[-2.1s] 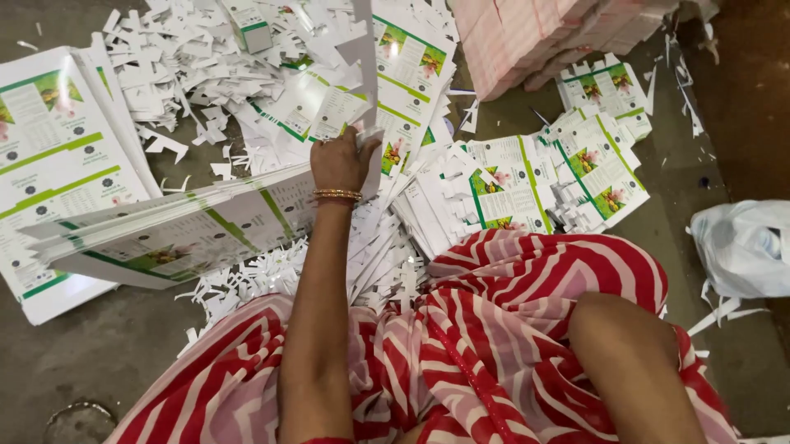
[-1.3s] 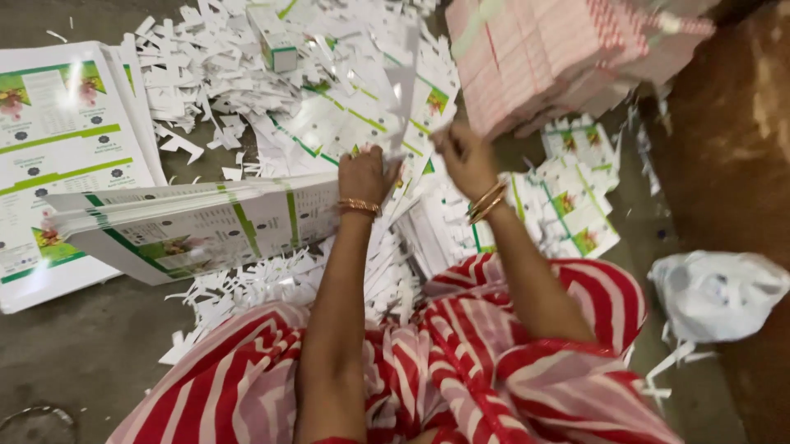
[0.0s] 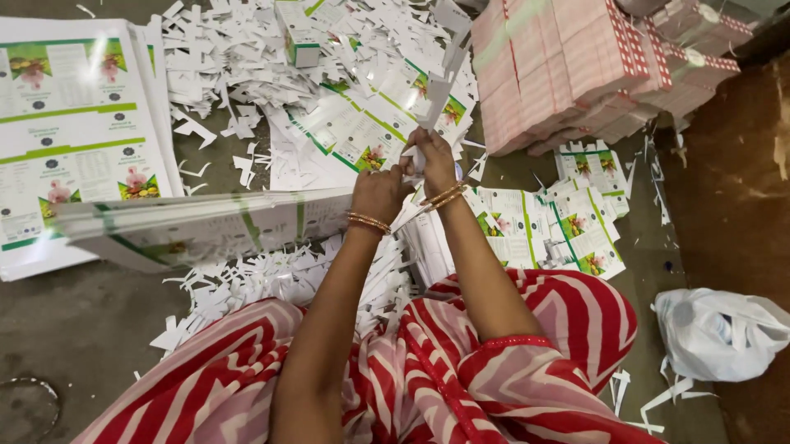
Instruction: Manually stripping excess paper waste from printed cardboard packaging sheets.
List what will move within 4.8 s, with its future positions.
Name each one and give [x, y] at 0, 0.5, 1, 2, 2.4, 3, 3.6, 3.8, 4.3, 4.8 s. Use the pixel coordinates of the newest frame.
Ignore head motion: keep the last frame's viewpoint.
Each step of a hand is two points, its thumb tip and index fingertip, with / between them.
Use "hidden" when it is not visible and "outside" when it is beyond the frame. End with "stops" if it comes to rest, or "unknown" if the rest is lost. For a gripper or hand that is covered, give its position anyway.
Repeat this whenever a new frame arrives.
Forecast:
stack of green-and-white printed carton sheets: [222, 227] [233, 215] [246, 215] [323, 229] [335, 228] [319, 210] [237, 163] [116, 112] [92, 130] [105, 132]
long white notched waste strips: [439, 89] [514, 126] [398, 256] hidden hidden hidden hidden hidden hidden hidden
left hand: [416, 188]/[401, 176] [413, 193]/[400, 188] [414, 166]/[397, 159] [260, 203]/[241, 188] [140, 200]/[114, 205] [199, 234]/[153, 228] [174, 223]/[165, 219] [158, 215]/[177, 210] [142, 211]/[162, 221] [139, 217]/[157, 244]
right hand: [422, 130]/[412, 140] [482, 135]/[491, 133] [434, 216]/[426, 219] [381, 189]/[389, 181] [378, 204]/[387, 186] [383, 204]/[394, 189] [349, 104]/[375, 97] [167, 16]/outside [218, 150]/[176, 83] [416, 223]/[404, 199]

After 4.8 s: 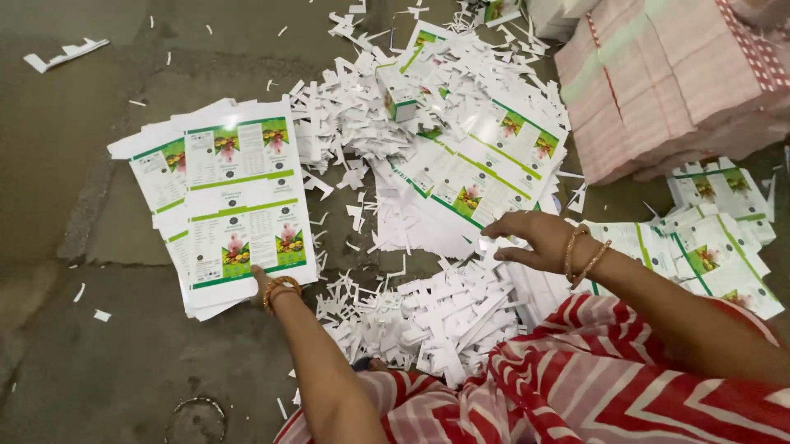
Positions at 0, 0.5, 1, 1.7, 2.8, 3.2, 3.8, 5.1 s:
stack of green-and-white printed carton sheets: [247, 203] [229, 203] [221, 203] [228, 199] stops
stack of green-and-white printed carton sheets: [496, 166] [496, 166] [496, 166] [496, 166] [477, 156] [461, 168] [466, 172] [483, 156]
left hand: [257, 261]/[270, 282] [243, 280]/[251, 285] [252, 280]/[271, 291] [444, 242]/[428, 237] [421, 206]/[416, 212] [387, 216]/[370, 221] [391, 201]/[356, 209] [397, 163]/[368, 168]
right hand: [499, 256]/[485, 233] [505, 268]/[494, 245] [508, 271]/[495, 248] [513, 273]/[505, 252] [525, 280]/[513, 254] [524, 282]/[513, 256] [529, 288]/[517, 263] [527, 285]/[519, 260]

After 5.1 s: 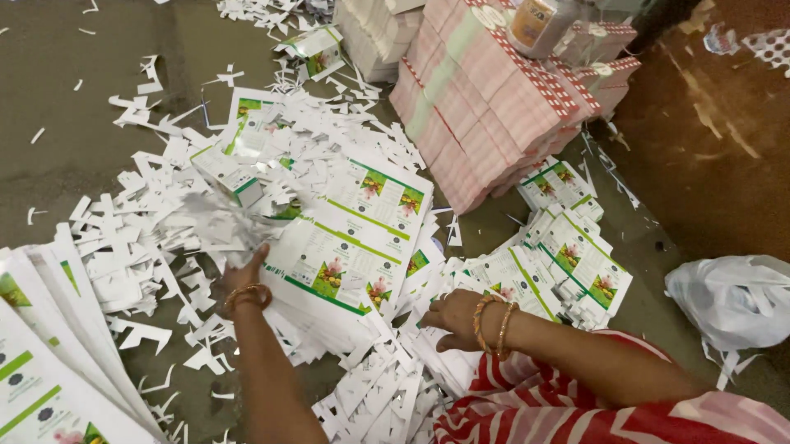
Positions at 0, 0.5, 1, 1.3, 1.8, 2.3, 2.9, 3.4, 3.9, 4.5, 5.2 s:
stack of green-and-white printed carton sheets: [352, 237] [358, 243] [457, 326] [402, 325] [410, 326] [406, 420] [384, 382] [357, 370] [362, 393] [374, 418] [379, 429]
bunch of white paper edge trimmings: [222, 222] [244, 235] [285, 307] [205, 368] [214, 328] outside [150, 425] [126, 416] [118, 429] [111, 433] [122, 434]
left hand: [264, 252]/[232, 265] [278, 254]/[269, 256] [315, 308]/[296, 292] [241, 328]/[234, 318] [255, 338]/[204, 328] [134, 409]/[104, 426] [153, 425]/[154, 417] [167, 423]/[170, 413] [144, 421]/[133, 420] [108, 439]/[134, 406] [137, 441]/[135, 430]
right hand: [443, 353]/[427, 326] [437, 349]/[423, 322] [445, 254]/[445, 203] [405, 276]/[408, 260] [431, 297]/[416, 275] [375, 292]/[367, 272] [323, 319]/[314, 279] [325, 317]/[312, 282] [319, 326]/[304, 290] [329, 328]/[327, 286] [326, 328]/[329, 288]

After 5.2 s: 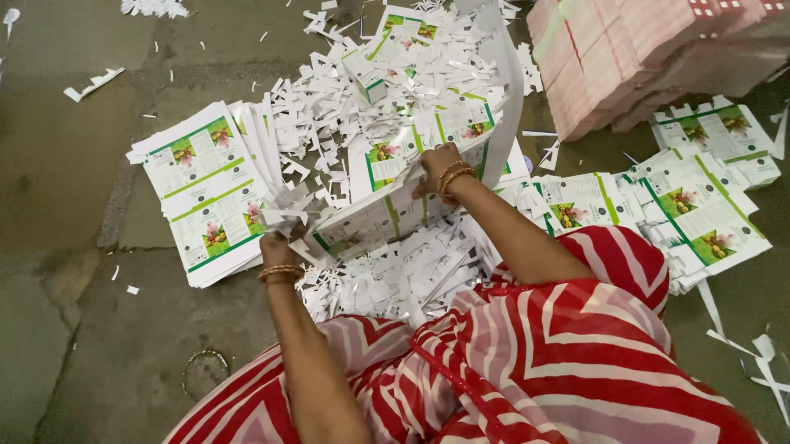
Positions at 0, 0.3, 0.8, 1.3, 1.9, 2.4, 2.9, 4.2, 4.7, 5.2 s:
bunch of white paper edge trimmings: [286, 215] [295, 221] [296, 231] [294, 224] [291, 232] [301, 223] [293, 218] [295, 225] stops
left hand: [292, 223]/[292, 216] [300, 225]/[295, 224] [302, 229]/[302, 217] [298, 224]/[295, 217] [291, 226]/[289, 219] [326, 218]/[321, 214] [305, 219]/[292, 220] [301, 220]/[294, 217] [314, 219]/[300, 212] [288, 218]/[292, 212]
right hand: [414, 200]/[426, 173] [417, 199]/[429, 176] [418, 203]/[429, 175] [419, 202]/[431, 172] [416, 198]/[427, 172] [412, 201]/[407, 164] [420, 190]/[420, 161] [424, 193]/[427, 165] [424, 194]/[430, 166] [416, 197]/[422, 174]

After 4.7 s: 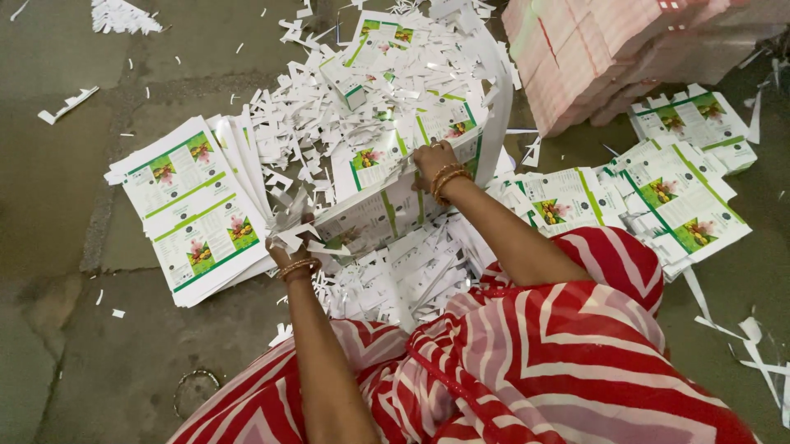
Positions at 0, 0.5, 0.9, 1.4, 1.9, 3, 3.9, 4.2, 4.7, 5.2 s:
bunch of white paper edge trimmings: [293, 229] [293, 225] [286, 220] [280, 221] [283, 225] [268, 205] [263, 218] [239, 227] [75, 285] hidden
left hand: [308, 222]/[293, 216] [281, 222]/[285, 216] [288, 226]/[283, 220] [291, 227]/[287, 217] [298, 224]/[291, 220] [292, 203]/[277, 195] [252, 192]/[257, 185] [215, 212]/[221, 210] [171, 225]/[190, 221] [288, 268]/[250, 245]
right hand: [415, 190]/[419, 162] [407, 193]/[412, 170] [399, 188]/[406, 166] [402, 191]/[404, 161] [403, 191]/[407, 163] stops

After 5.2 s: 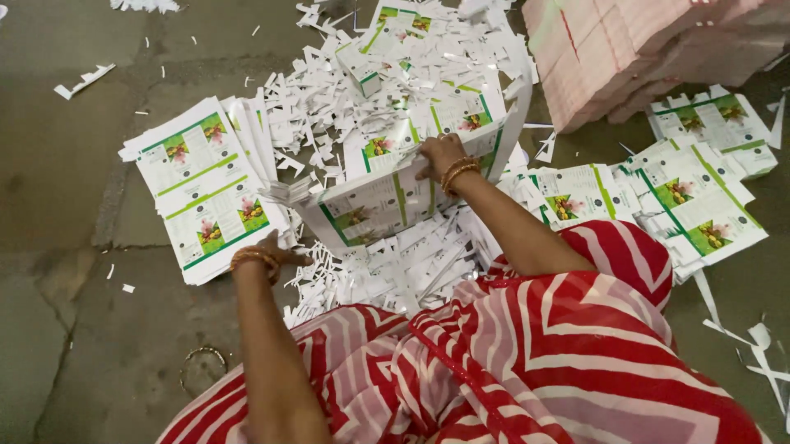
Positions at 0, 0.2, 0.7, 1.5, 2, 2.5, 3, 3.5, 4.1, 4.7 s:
stack of green-and-white printed carton sheets: [405, 195] [406, 197] [408, 199] [407, 200] [407, 202] [411, 202] [409, 204] [411, 200] [412, 206] [409, 213]
left hand: [302, 251]/[265, 226] [328, 221]/[300, 214] [312, 203]/[301, 202] [313, 202]/[303, 203] [311, 205]/[306, 210] [316, 210]/[305, 207] [313, 224]/[301, 214] [338, 207]/[332, 193] [328, 230]/[316, 225] [312, 245]/[303, 242]
right hand: [418, 180]/[422, 158] [416, 182]/[420, 161] [416, 184]/[421, 154] [414, 192]/[421, 157] [413, 192]/[419, 157] [414, 193]/[419, 158] [415, 189]/[418, 155] [417, 190]/[419, 163] [419, 198]/[422, 171] [416, 201]/[421, 174]

